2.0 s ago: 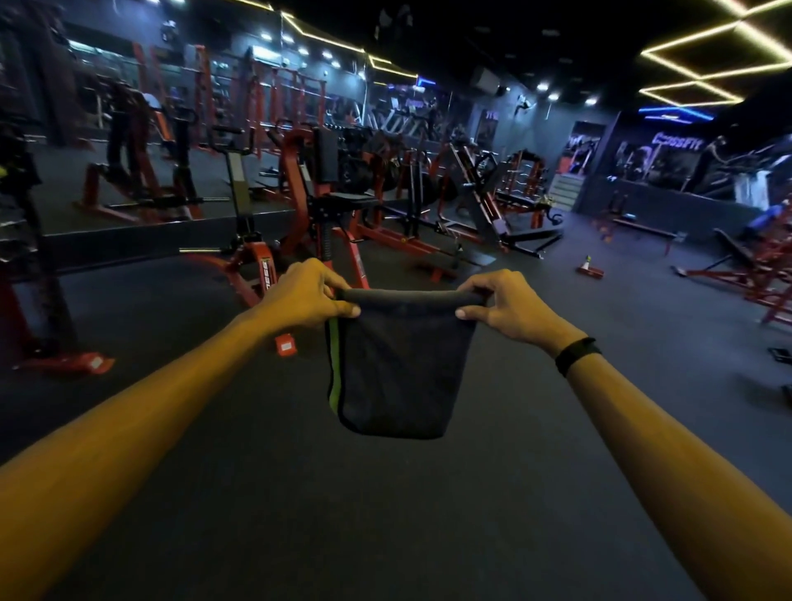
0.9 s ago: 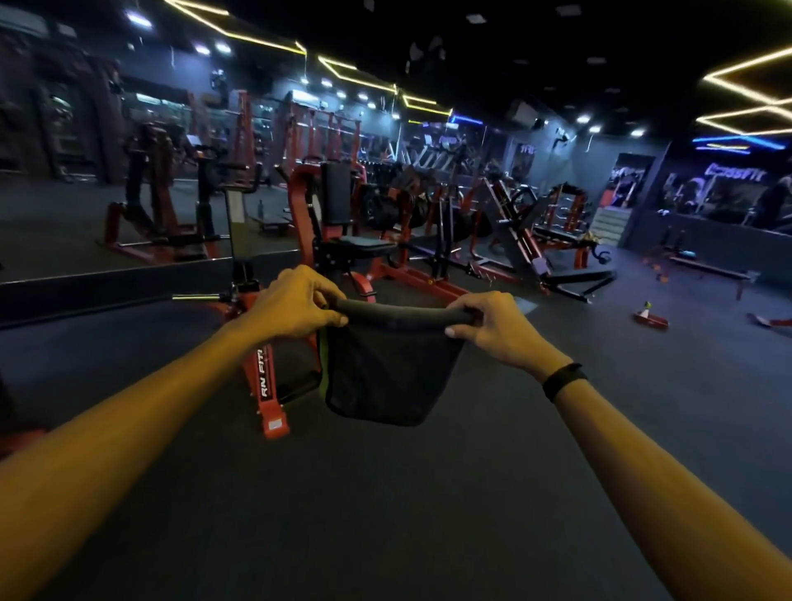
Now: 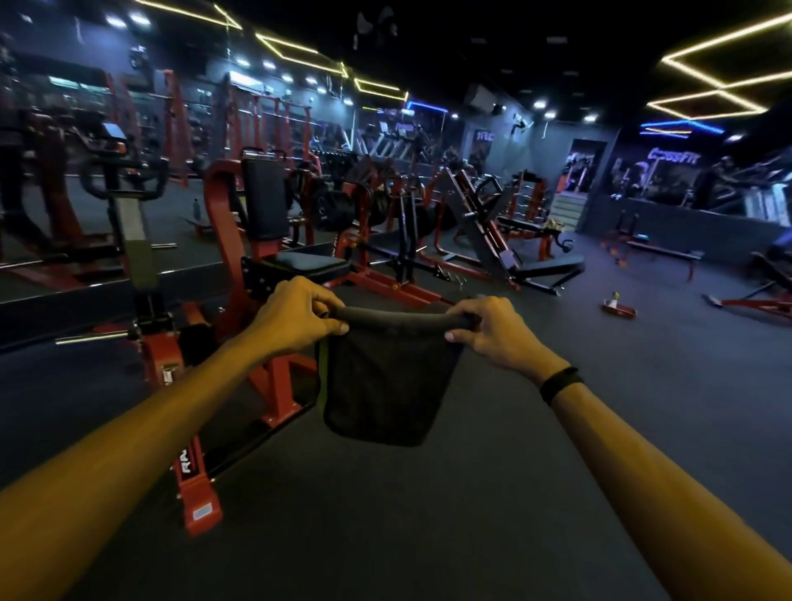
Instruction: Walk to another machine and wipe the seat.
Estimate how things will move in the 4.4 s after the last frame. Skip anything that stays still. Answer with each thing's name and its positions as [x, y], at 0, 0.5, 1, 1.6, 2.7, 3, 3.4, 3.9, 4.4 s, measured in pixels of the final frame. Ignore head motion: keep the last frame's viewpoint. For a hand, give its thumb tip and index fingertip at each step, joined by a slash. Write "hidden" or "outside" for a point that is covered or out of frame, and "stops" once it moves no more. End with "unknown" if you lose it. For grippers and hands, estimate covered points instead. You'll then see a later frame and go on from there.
dark gray cloth with green stripe: [390, 375] [467, 369] [615, 450] hidden hidden hidden hidden hidden hidden
left hand: [344, 330]/[346, 314] [424, 336]/[426, 322] [582, 396]/[581, 381] unknown
right hand: [449, 335]/[445, 324] [524, 345]/[520, 335] [715, 440]/[712, 432] unknown

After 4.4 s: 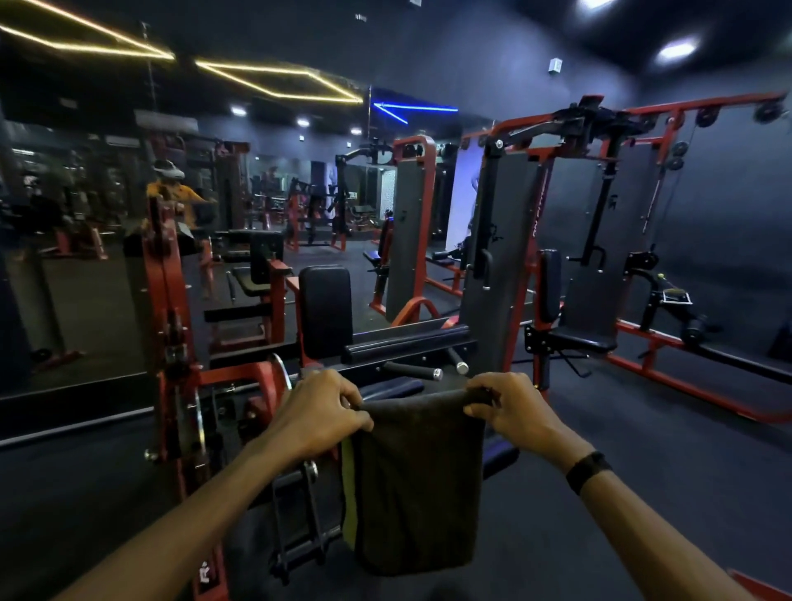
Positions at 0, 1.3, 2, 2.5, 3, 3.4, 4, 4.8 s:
dark gray cloth with green stripe: [412, 481] [500, 313] [504, 284] [445, 281] [393, 272] [356, 255] [309, 272] [329, 267]
left hand: [376, 421]/[369, 418] [495, 290]/[486, 296] [487, 275]/[484, 277] [435, 272]/[429, 277] [382, 266]/[381, 266] [346, 257]/[347, 257] [317, 272]/[301, 276] [313, 273]/[302, 283]
right hand: [469, 409]/[461, 401] [516, 291]/[512, 284] [510, 269]/[508, 265] [445, 268]/[445, 266] [394, 260]/[393, 259] [354, 244]/[350, 234] [313, 277]/[301, 265] [336, 273]/[329, 262]

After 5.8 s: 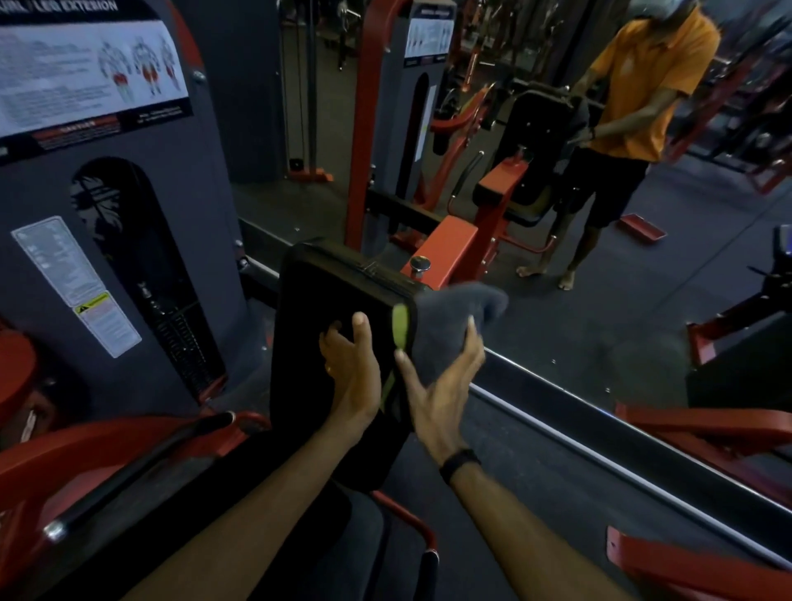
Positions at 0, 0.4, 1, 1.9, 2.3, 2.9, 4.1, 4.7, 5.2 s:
dark gray cloth with green stripe: [441, 330] [423, 399] [389, 330] [319, 430] [290, 396] [286, 403] [299, 329] [286, 418] [309, 373]
left hand: [353, 305]/[347, 321] [363, 343]/[342, 325] [266, 392]/[264, 380] [211, 476]/[216, 463] [218, 470]/[223, 461] [213, 467]/[215, 460] [183, 384]/[172, 368] [201, 470]/[197, 456] [225, 461]/[217, 446]
right hand: [398, 351]/[469, 312] [386, 430]/[441, 396] [328, 370]/[324, 325] [307, 466]/[315, 461] [278, 444]/[275, 435] [259, 446]/[255, 437] [253, 379]/[269, 365] [276, 467]/[279, 460] [295, 428]/[286, 408]

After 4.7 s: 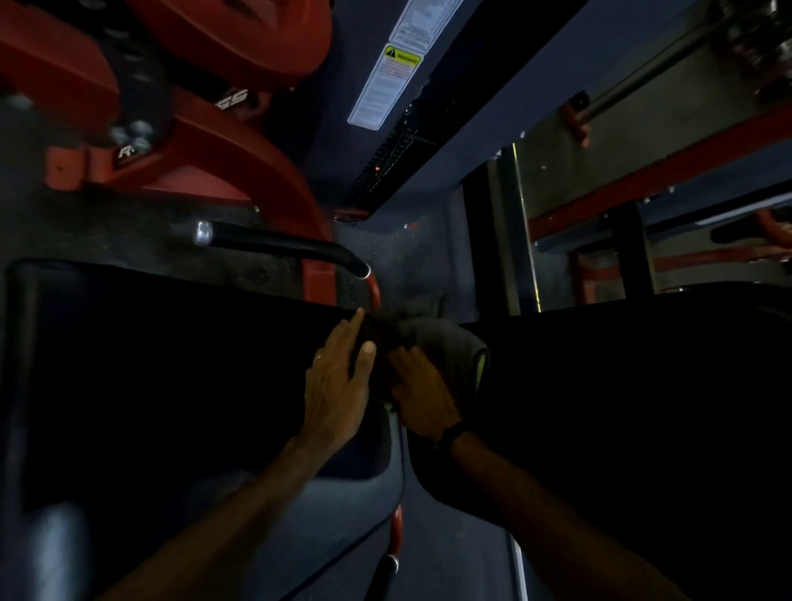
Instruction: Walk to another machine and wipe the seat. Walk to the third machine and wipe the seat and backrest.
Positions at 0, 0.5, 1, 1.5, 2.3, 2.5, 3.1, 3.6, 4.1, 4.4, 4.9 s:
dark gray cloth with green stripe: [436, 353] [516, 357] [614, 431] [703, 581] [486, 515] [507, 528] outside hidden hidden hidden hidden
left hand: [365, 341]/[358, 310] [415, 382]/[396, 336] [449, 415]/[425, 360] outside outside outside outside unknown
right hand: [390, 385]/[391, 374] [448, 383]/[456, 355] [521, 451]/[527, 412] [586, 574]/[639, 538] [455, 494]/[508, 523] [481, 511]/[521, 519] outside unknown

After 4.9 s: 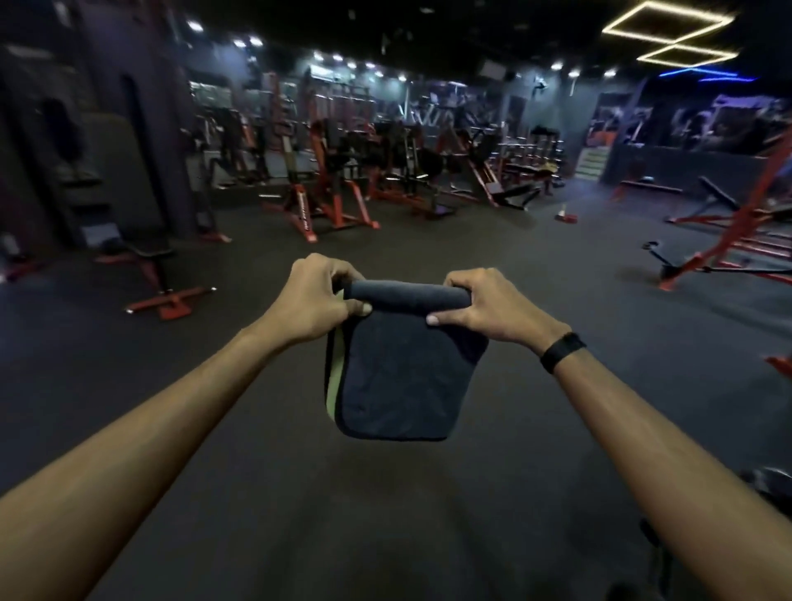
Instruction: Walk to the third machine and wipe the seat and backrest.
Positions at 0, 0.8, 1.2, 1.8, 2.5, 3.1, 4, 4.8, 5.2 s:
dark gray cloth with green stripe: [401, 361] [366, 205] [383, 172] [382, 154] [366, 147] [367, 148] [366, 138] stops
left hand: [363, 309]/[366, 296] [362, 158]/[363, 156] [381, 142]/[384, 141] [370, 137]/[372, 136] [354, 135]/[355, 133] [356, 135]/[355, 135] [360, 132]/[359, 126] [358, 134]/[359, 127] [353, 129]/[355, 126]
right hand: [424, 322]/[451, 311] [382, 175]/[388, 180] [401, 156]/[403, 156] [402, 143]/[398, 132] [381, 136]/[378, 129] [381, 137]/[378, 128] [374, 135]/[375, 127] [372, 132]/[372, 127] [367, 131]/[365, 127]

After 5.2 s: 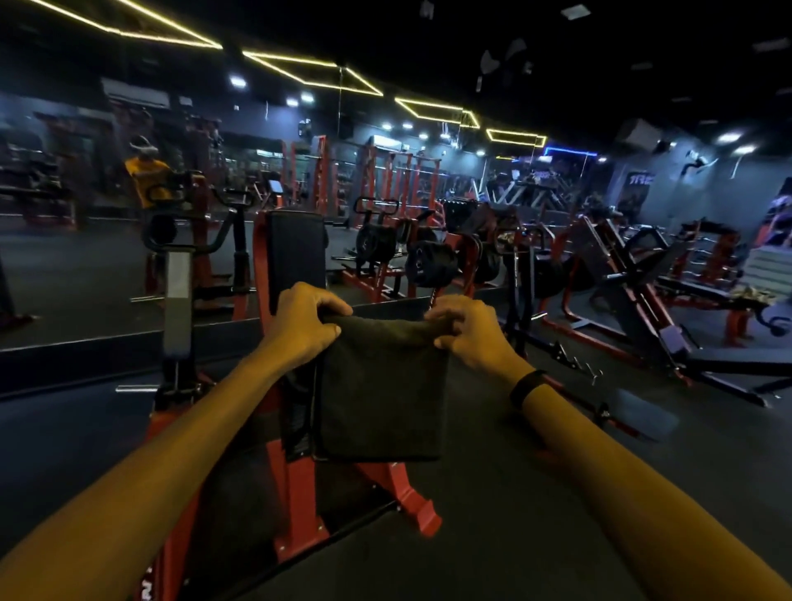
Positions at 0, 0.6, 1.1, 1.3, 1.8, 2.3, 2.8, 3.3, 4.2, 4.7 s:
dark gray cloth with green stripe: [381, 388] [353, 334] [343, 353] [344, 360] [345, 363] [331, 351] [355, 361] [354, 352] [324, 343] [332, 344]
left hand: [336, 328]/[347, 307] [313, 302]/[324, 287] [320, 329]/[307, 317] [313, 328]/[297, 322] [293, 330]/[285, 337] [297, 332]/[283, 330] [293, 330]/[282, 328] [305, 336]/[291, 344] [311, 347]/[293, 352] [308, 339]/[283, 341]
right hand: [440, 340]/[429, 315] [390, 301]/[384, 293] [335, 333]/[336, 324] [318, 349]/[314, 343] [322, 361]/[318, 349] [307, 346]/[311, 336] [331, 362]/[332, 351] [335, 343]/[340, 335] [308, 333]/[320, 326] [312, 347]/[307, 336]

